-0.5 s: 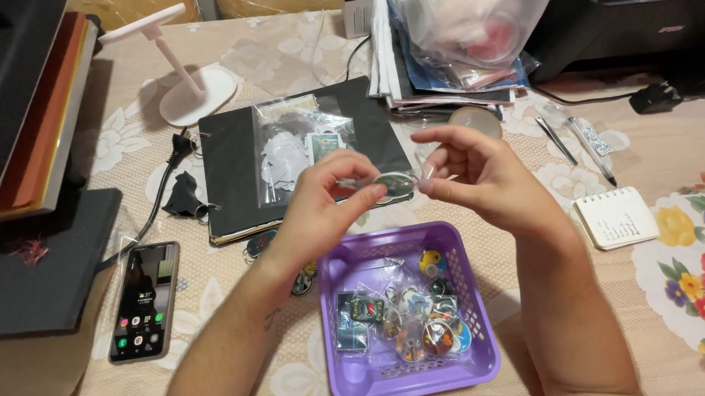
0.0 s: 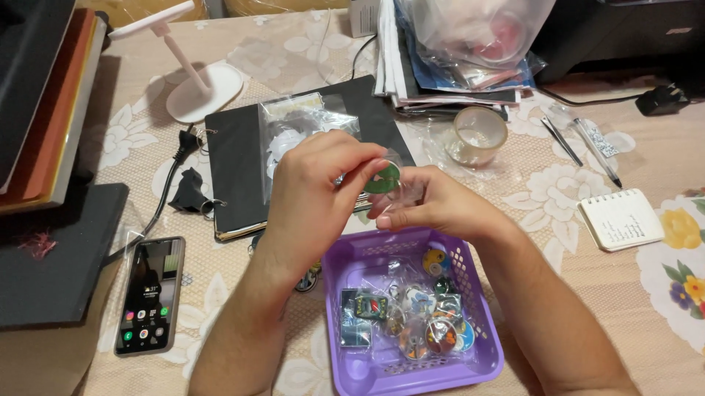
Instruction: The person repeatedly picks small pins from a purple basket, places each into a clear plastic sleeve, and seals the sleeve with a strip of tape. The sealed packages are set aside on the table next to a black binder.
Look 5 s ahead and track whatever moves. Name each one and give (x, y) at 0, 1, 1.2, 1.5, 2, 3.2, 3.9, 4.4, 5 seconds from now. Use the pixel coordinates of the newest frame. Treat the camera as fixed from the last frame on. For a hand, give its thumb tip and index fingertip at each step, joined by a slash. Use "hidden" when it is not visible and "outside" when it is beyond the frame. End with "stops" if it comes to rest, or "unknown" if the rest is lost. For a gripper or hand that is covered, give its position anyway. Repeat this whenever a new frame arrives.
round green pin: (384, 178) (401, 203) (406, 203) (401, 213) hidden hidden (293, 284) (293, 284) hidden
small clear plastic sleeve: (391, 187) (405, 194) (407, 192) (388, 161) (355, 149) (439, 138) hidden hidden hidden
roll of clear tape: (476, 135) (476, 135) (476, 135) (476, 135) (476, 135) (494, 129) (482, 136) stops
yellow and blue pin in clear sleeve: (435, 262) (435, 262) (435, 262) (435, 262) (435, 262) (435, 262) hidden hidden (412, 219)
left hand: (381, 159)/(388, 159) (395, 182)/(398, 189) (408, 183)/(410, 186) (377, 143)/(383, 139) (326, 125)/(331, 125) (433, 128)/(433, 129) (376, 211)/(384, 197) (399, 268)/(408, 227) (404, 230)/(406, 197)
right hand: (374, 230)/(369, 203) (398, 215)/(387, 212) (401, 210)/(391, 213) (394, 218)/(378, 206) (282, 258)/(284, 253) (477, 144)/(484, 149) (421, 265)/(417, 264) (430, 251)/(433, 255) (416, 246)/(425, 176)

